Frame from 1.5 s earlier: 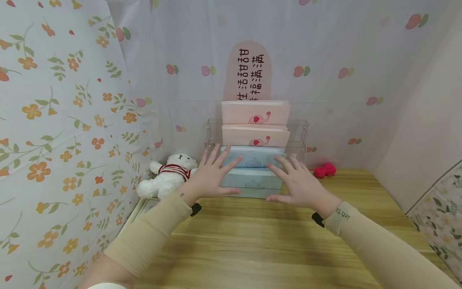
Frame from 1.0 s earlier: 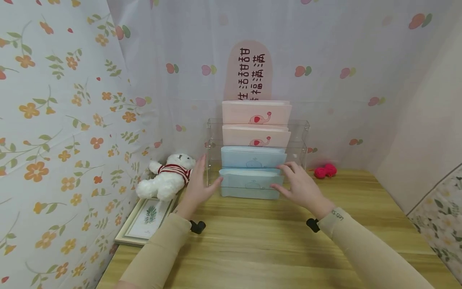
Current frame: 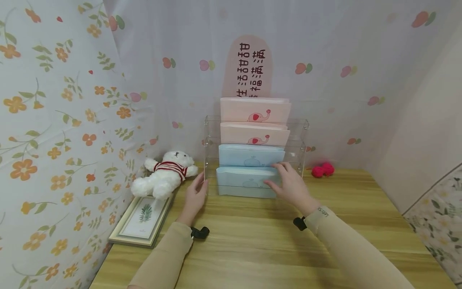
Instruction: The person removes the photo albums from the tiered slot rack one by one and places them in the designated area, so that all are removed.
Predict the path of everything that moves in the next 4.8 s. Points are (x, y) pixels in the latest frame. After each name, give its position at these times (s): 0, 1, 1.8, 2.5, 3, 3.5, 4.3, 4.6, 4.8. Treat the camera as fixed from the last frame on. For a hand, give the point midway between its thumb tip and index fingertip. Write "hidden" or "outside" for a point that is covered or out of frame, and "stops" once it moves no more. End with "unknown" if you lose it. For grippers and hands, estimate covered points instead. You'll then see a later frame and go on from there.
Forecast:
blue whale photo album: (248, 182) (247, 182) (246, 181) (245, 184) (247, 210) (246, 212) (246, 211) (246, 214) (245, 217)
right hand: (271, 174) (266, 175) (267, 175) (268, 176) (268, 197) (267, 199) (264, 198) (263, 201) (262, 204)

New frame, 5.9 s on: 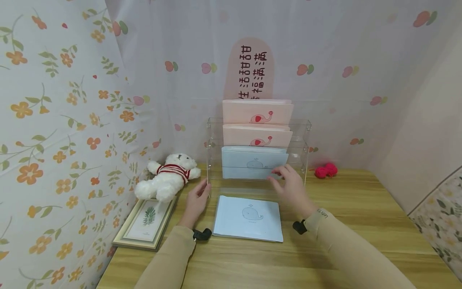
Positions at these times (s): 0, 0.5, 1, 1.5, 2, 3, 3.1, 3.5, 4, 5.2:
blue whale photo album: (254, 162) (254, 162) (254, 162) (253, 163) (253, 163) (253, 161) (252, 160) (250, 155) (247, 190) (249, 258)
right hand: (273, 176) (286, 156) (279, 152) (270, 153) (271, 155) (271, 154) (272, 152) (272, 150) (271, 180) (267, 238)

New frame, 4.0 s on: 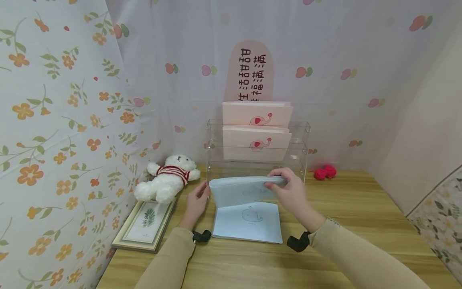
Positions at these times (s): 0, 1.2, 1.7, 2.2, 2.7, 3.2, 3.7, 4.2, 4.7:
blue whale photo album: (247, 191) (249, 260) (249, 266) stops
right hand: (270, 181) (266, 239) (266, 252) (265, 255) (265, 255) (267, 216) (286, 151) (286, 132) (274, 130)

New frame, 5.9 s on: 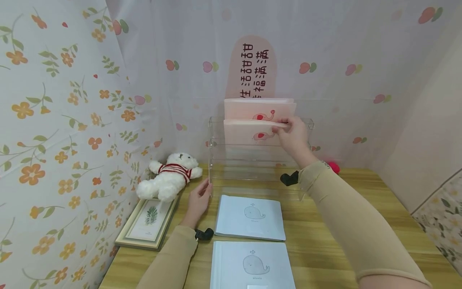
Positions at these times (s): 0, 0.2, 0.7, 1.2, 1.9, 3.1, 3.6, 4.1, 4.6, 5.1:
pink elephant photo album: (256, 133) (258, 131) (266, 150) (282, 184) (314, 215) (327, 220) (326, 222) (326, 222) (322, 222) (322, 222)
right hand: (277, 125) (281, 123) (292, 140) (309, 173) (336, 202) (340, 201) (336, 204) (335, 205) (328, 191) (307, 137)

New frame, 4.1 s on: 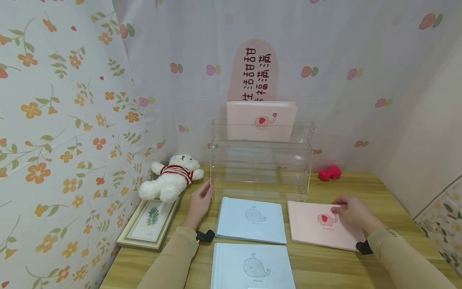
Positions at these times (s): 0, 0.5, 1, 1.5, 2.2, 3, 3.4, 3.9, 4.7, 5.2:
pink elephant photo album: (327, 225) (318, 219) stops
pink elephant photo album: (261, 121) (261, 121) (261, 121) (261, 121) (260, 121) (259, 121) (258, 110) (259, 117) (270, 179) (296, 218)
right hand: (336, 208) (329, 194) (308, 140) (290, 107) (282, 109) (282, 111) (285, 102) (292, 103) (298, 166) (324, 203)

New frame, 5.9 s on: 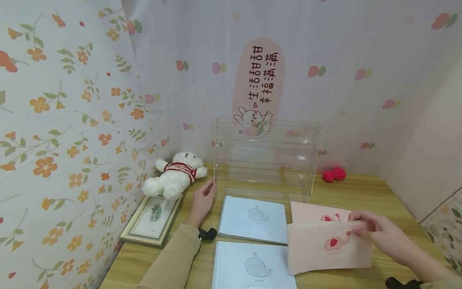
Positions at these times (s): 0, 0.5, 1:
pink elephant photo album: (330, 247) (337, 250) (336, 260)
right hand: (355, 227) (361, 231) (353, 238)

